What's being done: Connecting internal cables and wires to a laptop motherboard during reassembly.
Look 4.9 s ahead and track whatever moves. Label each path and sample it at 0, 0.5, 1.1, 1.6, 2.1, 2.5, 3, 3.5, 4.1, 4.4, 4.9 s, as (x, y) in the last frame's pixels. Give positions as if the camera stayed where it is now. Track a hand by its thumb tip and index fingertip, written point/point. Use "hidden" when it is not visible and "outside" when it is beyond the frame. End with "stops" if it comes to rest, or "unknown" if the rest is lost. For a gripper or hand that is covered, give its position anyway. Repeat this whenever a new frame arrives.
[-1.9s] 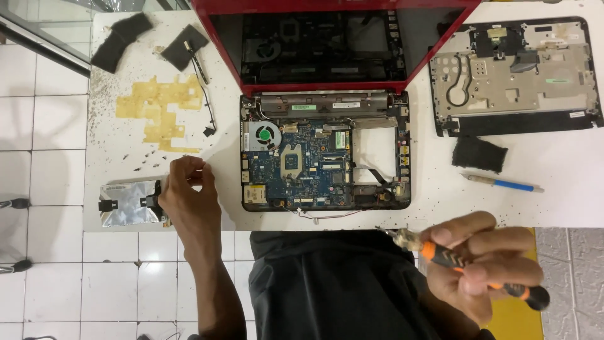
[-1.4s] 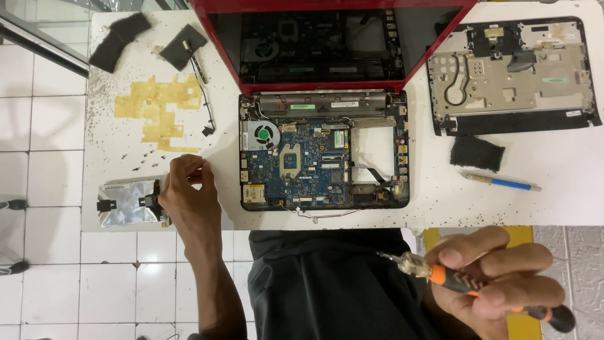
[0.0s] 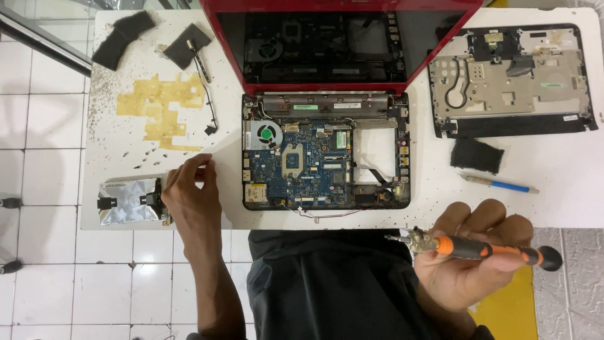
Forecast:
orange and black screwdriver: (472, 249) (468, 234) (459, 220) (465, 210) (446, 204) (456, 193) (399, 152) (396, 139) (409, 134) stops
left hand: (208, 165)/(210, 159) (208, 163)/(212, 160) (208, 163)/(212, 159) (208, 163)/(210, 159) (209, 161)/(211, 159) (208, 164)/(202, 157) (334, 176)/(336, 170) (343, 171)/(345, 153) (341, 147)/(347, 145) (348, 149)/(352, 142) (340, 148)/(351, 144)
right hand: (517, 258)/(488, 253) (504, 229)/(478, 240) (498, 212)/(465, 239) (494, 198)/(474, 221) (484, 186)/(449, 233) (479, 195)/(470, 200) (400, 153)/(395, 152) (399, 144)/(395, 136) (421, 133)/(422, 124) stops

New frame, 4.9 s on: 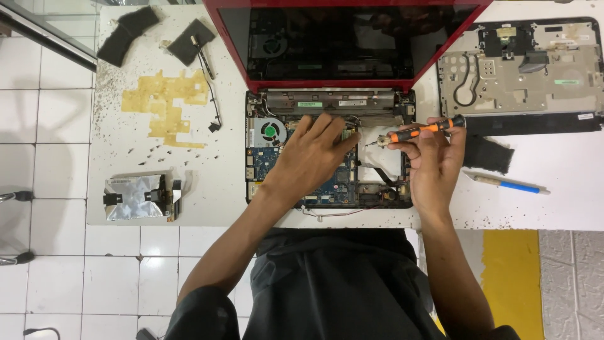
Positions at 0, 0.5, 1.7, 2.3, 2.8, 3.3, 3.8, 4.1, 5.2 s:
orange and black screwdriver: (416, 131) (412, 130) (373, 135) (367, 139) (361, 138) hidden hidden hidden hidden
left hand: (344, 143)/(355, 140) (340, 152)/(347, 151) (336, 154)/(344, 154) (336, 156)/(345, 156) (333, 157)/(341, 156) (331, 157)/(339, 155) stops
right hand: (430, 130)/(433, 120) (411, 133)/(437, 116) (366, 147)/(365, 134) (360, 145)/(370, 147) (355, 144)/(367, 134) (362, 142)/(356, 136) (375, 145)/(359, 141) (366, 147)/(359, 144) (350, 143)/(347, 139)

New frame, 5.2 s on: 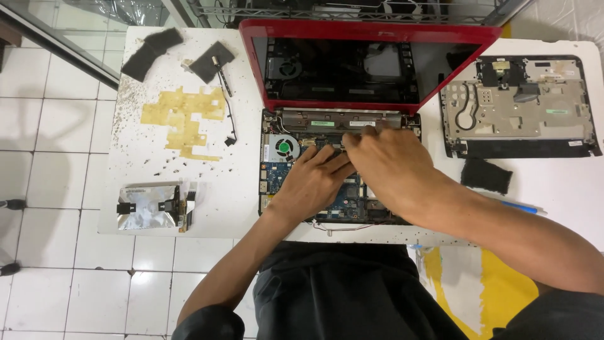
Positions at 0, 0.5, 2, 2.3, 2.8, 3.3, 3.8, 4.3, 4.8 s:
orange and black screwdriver: hidden hidden hidden hidden hidden hidden (407, 166) (349, 195) (270, 212)
left hand: (342, 169)/(350, 168) (343, 170)/(354, 168) (342, 171)/(353, 169) (342, 171)/(352, 169) (340, 171)/(352, 169) (335, 176)/(350, 168) (336, 173)/(344, 166) (322, 189)/(329, 176) (145, 219)/(83, 203)
right hand: (366, 158)/(363, 154) (383, 157)/(384, 158) (374, 160)/(381, 168) (370, 165)/(380, 170) (374, 166)/(378, 169) (369, 163)/(376, 169) (389, 178)/(387, 164) (350, 182)/(354, 194) (266, 218)/(272, 208)

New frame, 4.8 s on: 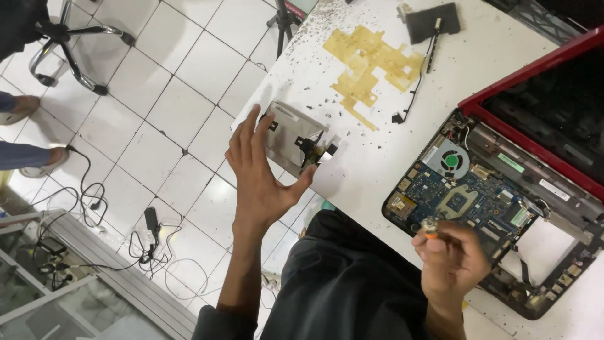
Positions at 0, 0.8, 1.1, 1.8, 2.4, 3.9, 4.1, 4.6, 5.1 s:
orange and black screwdriver: (432, 234) (411, 238) (410, 238) (417, 239) (422, 239) outside outside outside outside
left hand: (317, 166)/(275, 117) (306, 171)/(280, 132) (309, 171)/(282, 136) (333, 157)/(318, 138) (376, 154)/(376, 150) outside outside outside outside
right hand: (431, 240)/(432, 229) (402, 235)/(406, 226) (399, 236)/(403, 225) (408, 238)/(411, 226) (414, 238)/(417, 226) outside outside outside outside

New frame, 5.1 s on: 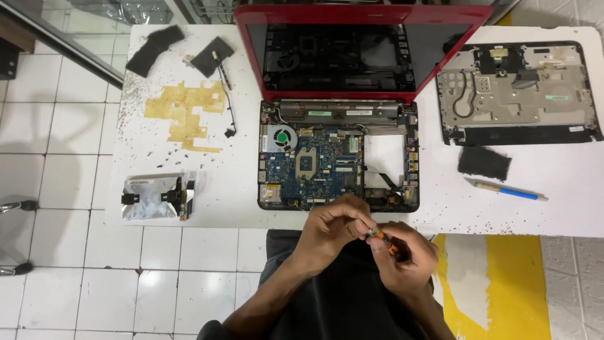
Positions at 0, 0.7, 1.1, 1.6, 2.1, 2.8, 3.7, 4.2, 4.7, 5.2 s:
orange and black screwdriver: (387, 243) (445, 164) (424, 129) (395, 122) (374, 112) (376, 118) hidden hidden hidden hidden
flat black display cable: (352, 130) (356, 118) (358, 109) (372, 89) (372, 89) hidden hidden hidden hidden hidden
left hand: (367, 226)/(375, 225) (367, 124)/(365, 123) (366, 118)/(354, 103) (364, 115)/(352, 115) (354, 115)/(353, 114) (355, 117)/(356, 117) (351, 120)/(352, 120) stops
right hand: (372, 238)/(377, 231) (429, 170)/(443, 150) (413, 136)/(418, 128) (389, 128)/(389, 118) (372, 126)/(366, 103) (380, 124)/(366, 111) (363, 126)/(371, 119) (370, 130)/(386, 138) (369, 120)/(367, 126) (374, 123)/(369, 127)

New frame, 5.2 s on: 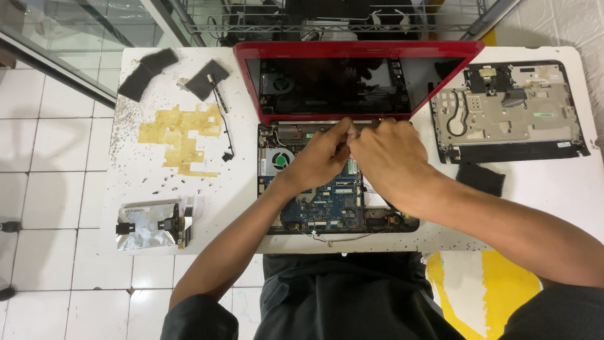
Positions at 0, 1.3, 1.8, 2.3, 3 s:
right hand: (375, 149)/(370, 153) (373, 145)/(370, 153) (365, 155)/(376, 161) (369, 159)/(377, 162) (390, 158)/(410, 157)

